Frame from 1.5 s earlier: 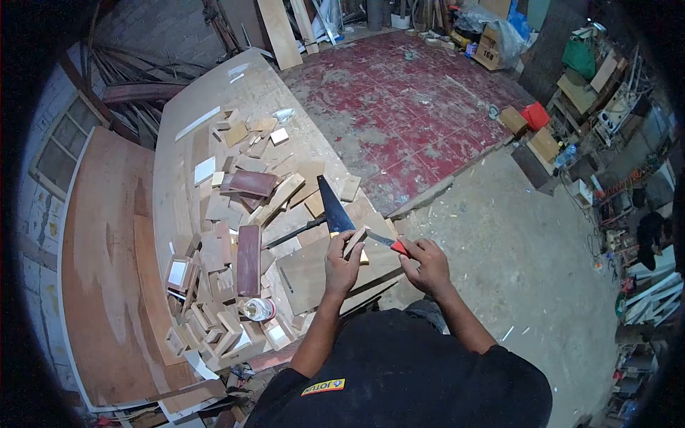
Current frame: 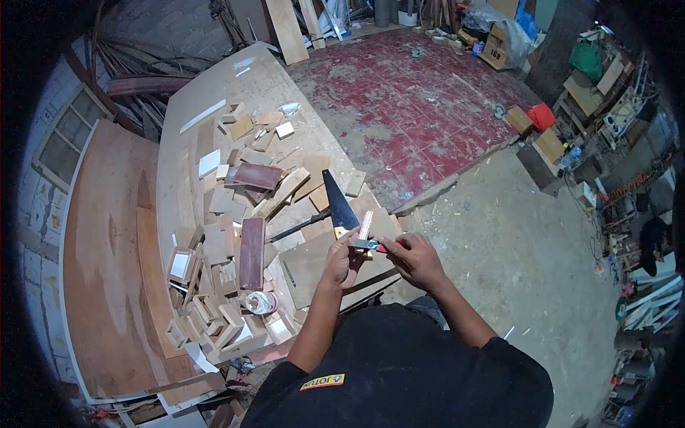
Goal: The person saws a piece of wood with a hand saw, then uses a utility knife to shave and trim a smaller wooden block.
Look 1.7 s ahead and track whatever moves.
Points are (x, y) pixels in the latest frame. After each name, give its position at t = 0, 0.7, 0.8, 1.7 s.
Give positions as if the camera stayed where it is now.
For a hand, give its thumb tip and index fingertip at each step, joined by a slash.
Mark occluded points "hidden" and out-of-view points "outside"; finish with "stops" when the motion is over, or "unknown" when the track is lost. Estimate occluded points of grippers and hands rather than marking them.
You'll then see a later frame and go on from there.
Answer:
red utility knife: (377, 246) (385, 234) (385, 235) (415, 219)
small light wooden block: (365, 228) (380, 228) (381, 227) (384, 235)
left hand: (355, 235)/(362, 225) (377, 250)/(379, 239) (376, 246)/(378, 237) (372, 243)/(370, 231)
right hand: (392, 258)/(382, 238) (398, 250)/(391, 230) (398, 250)/(393, 229) (403, 235)/(406, 221)

